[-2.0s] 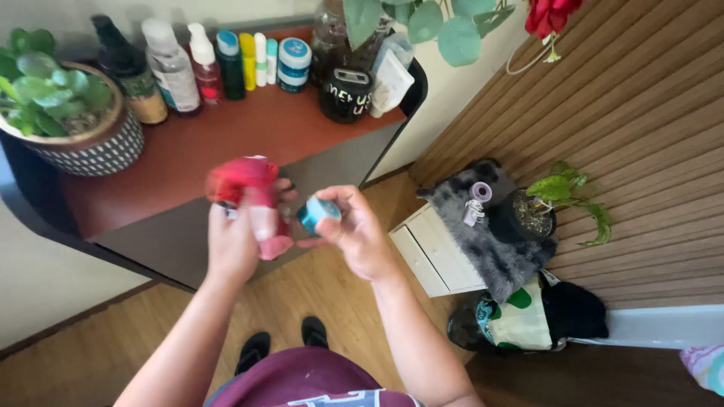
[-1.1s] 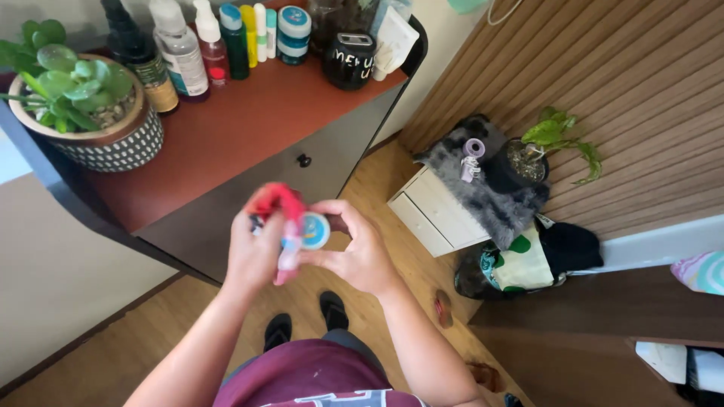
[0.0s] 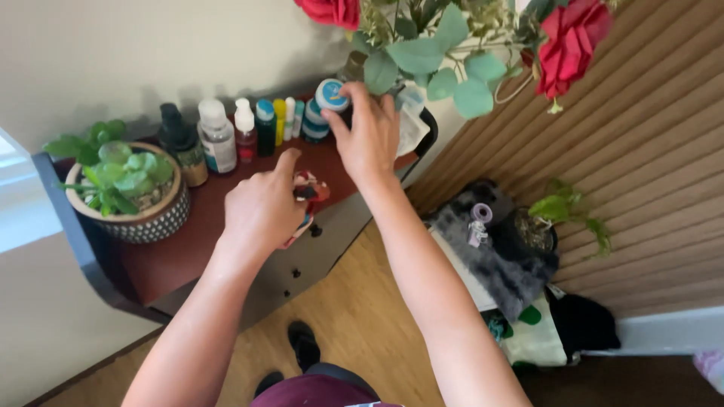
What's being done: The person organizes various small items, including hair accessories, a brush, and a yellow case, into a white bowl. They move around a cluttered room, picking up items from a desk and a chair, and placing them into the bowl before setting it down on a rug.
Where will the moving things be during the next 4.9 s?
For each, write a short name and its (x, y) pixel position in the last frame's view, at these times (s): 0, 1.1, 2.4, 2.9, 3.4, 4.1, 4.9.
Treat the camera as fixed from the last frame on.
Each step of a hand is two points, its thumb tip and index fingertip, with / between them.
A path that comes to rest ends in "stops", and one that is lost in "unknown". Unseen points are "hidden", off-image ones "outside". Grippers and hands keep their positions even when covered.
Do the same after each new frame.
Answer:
red patterned cloth: (308, 198) (341, 227) outside outside outside outside outside
small blue jar: (331, 96) (345, 87) hidden hidden hidden hidden hidden
left hand: (297, 192)/(293, 158) (348, 226)/(347, 203) outside outside outside outside outside
right hand: (323, 114)/(341, 96) (374, 179)/(376, 169) outside outside outside outside outside

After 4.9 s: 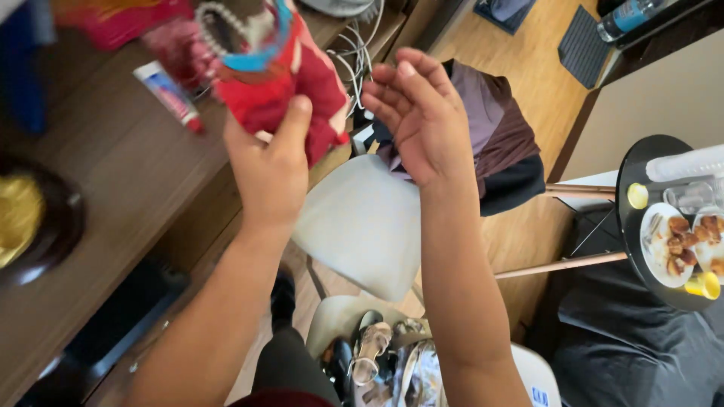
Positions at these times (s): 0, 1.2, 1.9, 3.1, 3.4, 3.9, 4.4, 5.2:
red patterned cloth: (283, 85) (238, 67) (222, 64) (235, 206) (221, 199) (235, 208) stops
white bowl: hidden outside (313, 12) (316, 171) (296, 165) (300, 164) (298, 168) (290, 168)
bunch of bead bracelets, sachet and toothpaste tube: (187, 62) (187, 62) (187, 62) (187, 62) (187, 62) (187, 62) outside (267, 68)
left hand: (298, 104)/(286, 84) (261, 73)/(239, 56) (242, 63)/(219, 53) (277, 193)/(274, 181) (259, 183)/(263, 175) (247, 189)/(258, 180) (238, 186)/(248, 171) (226, 175)/(245, 172)
right hand: (409, 71)/(405, 56) (342, 21)/(345, 38) (344, 57)/(346, 51) (362, 209)/(366, 182) (369, 104)/(407, 71) (315, 4)/outside outside (307, 89)/(297, 49)

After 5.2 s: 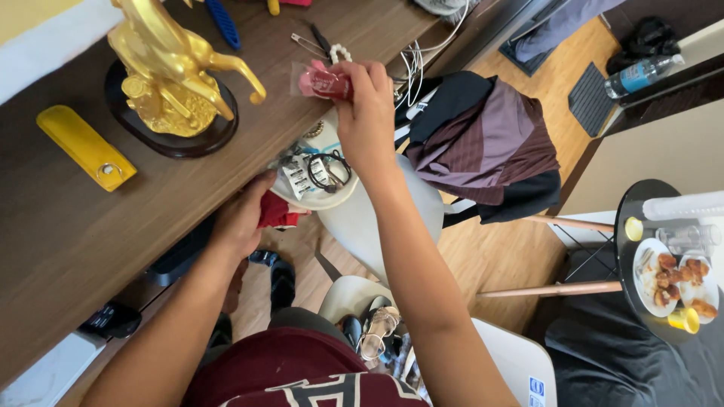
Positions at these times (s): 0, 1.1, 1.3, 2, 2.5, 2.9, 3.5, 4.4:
red patterned cloth: (275, 209) (276, 202) (280, 206) (278, 202) (272, 206) (267, 203) (269, 215) (247, 214)
white bowl: (317, 170) (323, 164) (322, 168) (330, 161) (315, 165) (315, 162) (315, 177) (298, 171)
bunch of bead bracelets, sachet and toothpaste tube: (325, 79) (339, 154) (336, 159) (338, 158) (324, 159) (322, 157) (320, 172) (304, 168)
black tweezers: (321, 41) (321, 41) (321, 41) (321, 41) (345, 52) (355, 53) (338, 52) (331, 157)
silver safety pin: (307, 45) (307, 45) (307, 45) (307, 45) (307, 45) (307, 45) (322, 80) hidden
left hand: (266, 177)/(279, 175) (293, 172)/(286, 170) (295, 172)/(290, 169) (285, 177)/(293, 166) (274, 181)/(281, 166) (269, 178)/(276, 164) (270, 191)/(275, 179) (261, 186)/(257, 188)
right hand: (338, 99)/(334, 69) (364, 168)/(364, 135) (352, 184)/(351, 147) (356, 45)/(369, 4) (327, 58)/(340, 35) (349, 68)/(372, 45) (330, 73)/(339, 76) (341, 130)/(331, 113)

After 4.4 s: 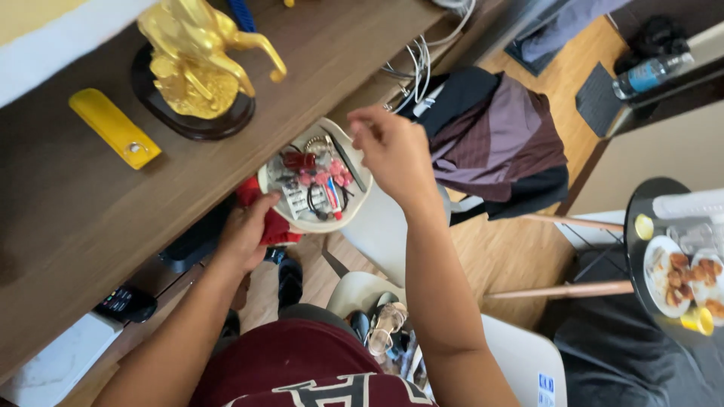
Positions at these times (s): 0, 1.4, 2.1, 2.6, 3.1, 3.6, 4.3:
red patterned cloth: (267, 218) (260, 244) (249, 255) (252, 236) (256, 230) (234, 229) (216, 255)
white bowl: (315, 176) (306, 201) (305, 216) (311, 206) (320, 207) (298, 195) (276, 217)
bunch of bead bracelets, sachet and toothpaste tube: (320, 173) (309, 189) (311, 209) hidden hidden hidden hidden
black tweezers: (346, 162) (333, 189) (342, 225) hidden hidden hidden hidden
blue brush: (241, 15) (298, 73) (345, 124) (357, 204) (356, 202) (324, 172) (307, 190)
yellow and pink star-shaped pouch: hidden (340, 47) (364, 107) (341, 215) (341, 210) (301, 194) (275, 208)
left hand: (281, 190)/(276, 193) (251, 214)/(258, 204) (272, 222)/(258, 218) (278, 222)/(273, 216) (280, 211)/(273, 212) (264, 211)/(258, 207) (218, 233)/(222, 221)
right hand: (359, 135)/(349, 119) (321, 102)/(328, 72) (359, 142)/(378, 127) (360, 220)/(376, 209) (350, 224)/(369, 206) (362, 157)/(367, 150) (293, 83)/(314, 53)

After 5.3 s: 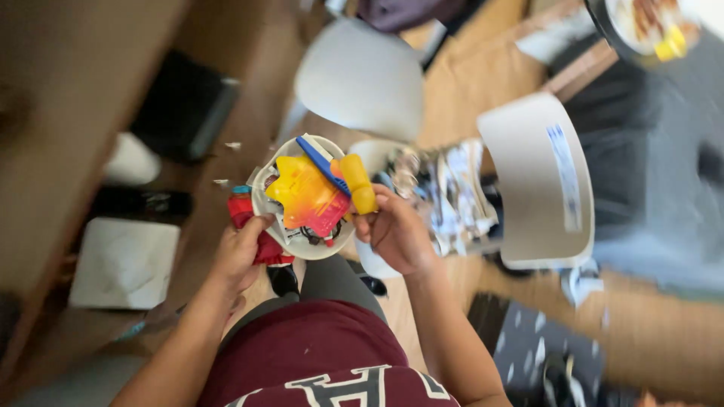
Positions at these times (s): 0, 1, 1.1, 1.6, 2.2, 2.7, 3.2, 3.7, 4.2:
red patterned cloth: (252, 226) (317, 210) (323, 207) (437, 219) outside outside outside outside outside
white bowl: (303, 198) (373, 211) (378, 210) (481, 254) outside outside outside outside outside
blue brush: (322, 165) (405, 198) (410, 198) (514, 266) outside outside outside outside hidden
yellow and pink star-shaped pouch: (308, 194) (376, 209) (381, 207) (483, 252) outside outside outside outside outside
yellow case: (358, 183) (454, 231) (462, 234) (539, 338) outside outside outside outside outside
left hand: (271, 215)/(267, 214) (337, 206)/(334, 209) (342, 205)/(337, 208) (457, 228)/(442, 228) outside outside outside outside outside
right hand: (383, 197)/(362, 184) (459, 230)/(438, 236) (468, 231)/(447, 231) (564, 341)/(523, 340) outside outside outside outside outside

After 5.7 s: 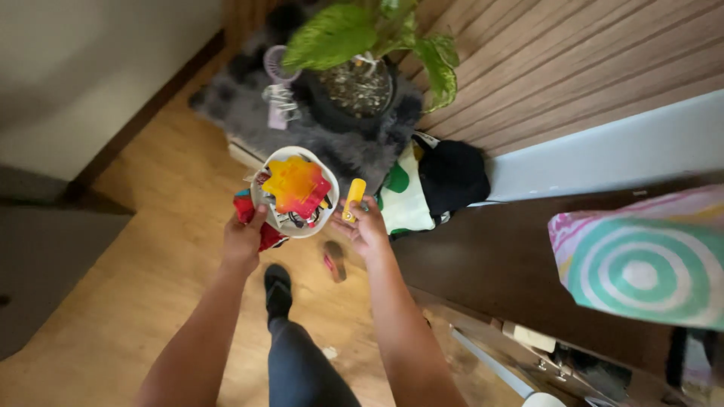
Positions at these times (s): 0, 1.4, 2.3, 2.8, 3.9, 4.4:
red patterned cloth: (256, 220) (283, 170) (278, 165) (232, 173) outside outside
white bowl: (294, 192) (305, 162) (305, 167) (259, 163) outside outside
yellow and pink star-shaped pouch: (296, 187) (332, 135) (350, 136) (340, 132) (179, 193) hidden
left hand: (264, 202)/(261, 208) (289, 158)/(276, 155) (283, 152)/(272, 160) (240, 166)/(219, 160) outside outside
right hand: (352, 203)/(357, 199) (330, 165)/(321, 145) (336, 179)/(319, 160) (337, 185)/(328, 148) outside outside

